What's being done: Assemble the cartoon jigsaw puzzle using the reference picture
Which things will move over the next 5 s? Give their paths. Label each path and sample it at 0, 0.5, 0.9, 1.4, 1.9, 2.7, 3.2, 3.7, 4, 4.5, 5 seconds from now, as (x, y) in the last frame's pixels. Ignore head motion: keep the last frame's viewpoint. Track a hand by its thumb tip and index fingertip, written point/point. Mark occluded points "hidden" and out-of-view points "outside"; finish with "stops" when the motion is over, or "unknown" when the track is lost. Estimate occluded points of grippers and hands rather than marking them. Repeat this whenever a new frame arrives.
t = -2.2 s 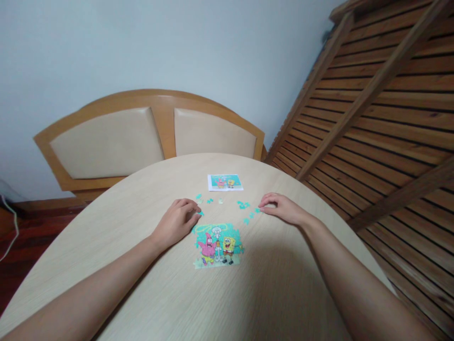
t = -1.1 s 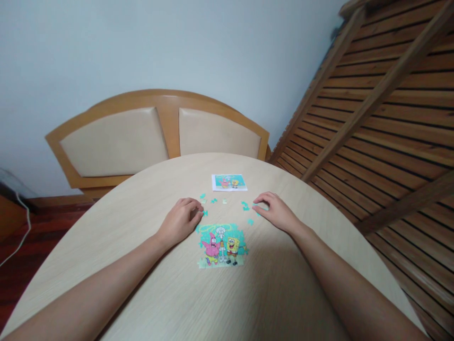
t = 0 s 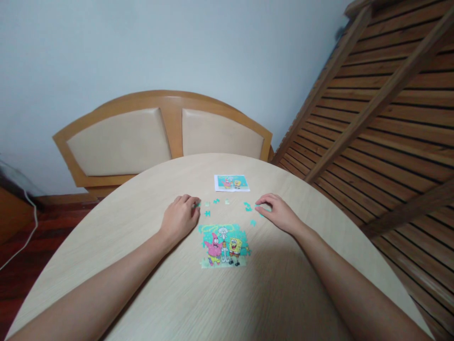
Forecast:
turquoise jigsaw piece: (258, 207) (257, 207) (256, 208) (256, 208) (253, 222) (243, 222) (244, 224) (242, 224) stops
left hand: (197, 207)/(198, 203) (197, 206)/(196, 207) (197, 206)/(199, 206) (196, 206)/(198, 204) (220, 240)/(229, 233) (218, 242)/(227, 238) (214, 229)/(223, 228) (220, 253)/(229, 242) stops
right hand: (256, 207)/(257, 206) (256, 207)/(255, 207) (256, 209)/(253, 209) (256, 210)/(258, 213) (251, 227)/(254, 223) (244, 221)/(240, 222) (247, 222)/(243, 226) (245, 222)/(242, 226) (244, 225)/(241, 225) (249, 229)/(242, 227) (247, 225)/(237, 224)

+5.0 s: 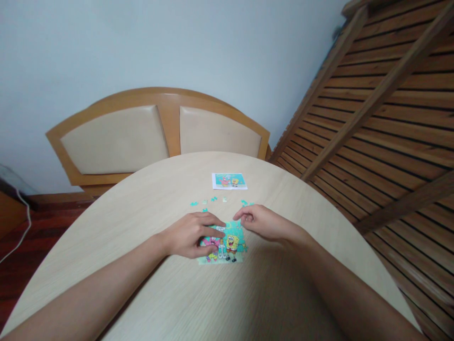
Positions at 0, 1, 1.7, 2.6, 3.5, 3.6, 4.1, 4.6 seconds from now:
turquoise jigsaw piece: (237, 222) (236, 223) (239, 225) (251, 219) (251, 217) (252, 216) (260, 211) (265, 208)
left hand: (217, 250)/(226, 240) (216, 249)/(227, 239) (216, 250)/(226, 240) (216, 236)/(223, 231) (205, 239)/(213, 224) (206, 244)/(215, 230) (208, 239)/(215, 230) (207, 232)/(214, 228)
right hand: (244, 222)/(234, 222) (240, 220)/(233, 223) (243, 222)/(237, 227) (252, 219)/(252, 223) (250, 217)/(252, 220) (250, 217)/(252, 221) (261, 212)/(260, 213) (272, 211)/(266, 207)

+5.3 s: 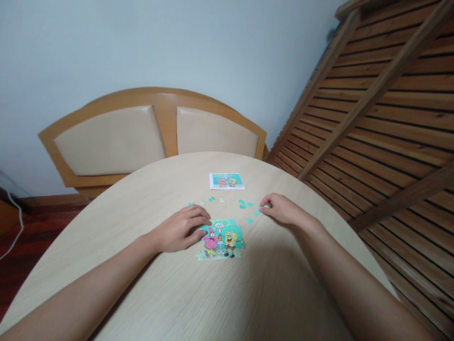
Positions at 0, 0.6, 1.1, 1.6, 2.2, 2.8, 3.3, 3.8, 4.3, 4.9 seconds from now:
pale green jigsaw piece: hidden hidden hidden hidden (269, 210) (269, 210) (269, 210) (265, 211) (253, 241) (255, 235)
left hand: (204, 232)/(211, 228) (204, 232)/(212, 228) (204, 231)/(212, 228) (204, 231)/(212, 228) (202, 222)/(208, 221) (193, 208)/(195, 201) (194, 209)/(196, 202) (194, 208)/(195, 202) (187, 208)/(193, 202) (190, 205)/(190, 205)
right hand: (260, 209)/(261, 207) (261, 206)/(260, 208) (258, 203)/(255, 204) (249, 205)/(242, 201) (267, 194)/(261, 195) (269, 206)/(261, 199) (266, 210)/(264, 208) (266, 213)/(263, 210) (261, 243)/(252, 239) (263, 238)/(254, 234)

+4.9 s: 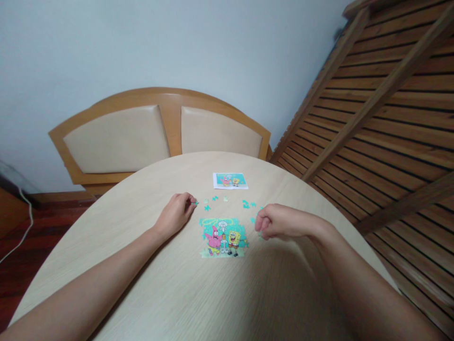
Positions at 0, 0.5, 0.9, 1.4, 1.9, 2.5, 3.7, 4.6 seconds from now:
pale green jigsaw piece: (259, 235) (248, 251) stops
teal jigsaw piece: (253, 221) hidden hidden hidden (254, 228) (253, 237) (246, 241) (247, 242)
left hand: (194, 204)/(194, 204) (195, 204)/(197, 204) (191, 202)/(197, 200) (212, 238)/(225, 228) (212, 258)/(225, 233) (214, 259)/(224, 234) (212, 253)/(228, 242) (210, 237)/(219, 229)
right hand: (266, 238)/(257, 234) (255, 253)/(248, 252) (255, 251)/(249, 249) (251, 252)/(253, 250) (260, 237)/(265, 242) (261, 237)/(259, 241) (252, 244)/(249, 247) (260, 216)/(258, 210)

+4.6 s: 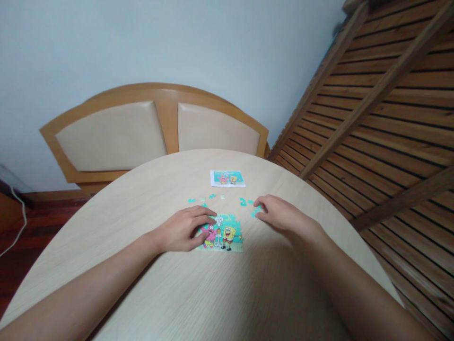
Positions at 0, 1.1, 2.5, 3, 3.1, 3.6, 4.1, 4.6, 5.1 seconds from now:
left hand: (207, 235)/(215, 227) (210, 257)/(227, 238) (210, 259)/(229, 240) (211, 259)/(229, 239) (211, 259)/(229, 240) (211, 257)/(229, 240) (210, 255)/(228, 238) (198, 208)/(201, 202) (197, 209)/(198, 199)
right hand: (257, 214)/(255, 208) (251, 220)/(250, 217) (255, 214)/(247, 211) (257, 210)/(251, 201) (254, 210)/(249, 200) (248, 211)/(242, 200) (251, 212)/(247, 212) (254, 209)/(251, 204) (266, 205)/(258, 200)

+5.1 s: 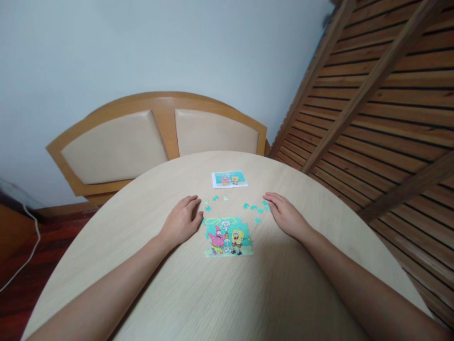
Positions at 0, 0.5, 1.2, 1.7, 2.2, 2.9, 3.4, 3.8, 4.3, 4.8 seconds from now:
turquoise jigsaw piece: (265, 203) (265, 203) (265, 203) (268, 206) (246, 216) (247, 220) stops
left hand: (201, 212)/(202, 202) (202, 212)/(201, 202) (206, 212)/(202, 198) (223, 255)/(237, 231) (224, 265)/(239, 242) stops
right hand: (270, 202)/(261, 198) (267, 203)/(260, 200) (269, 204)/(265, 204) (267, 206)/(269, 205) (248, 215)/(246, 214) (249, 217)/(245, 218) (248, 218)/(242, 221) (247, 221)/(239, 221) (247, 223)/(242, 222) (247, 223)/(244, 221)

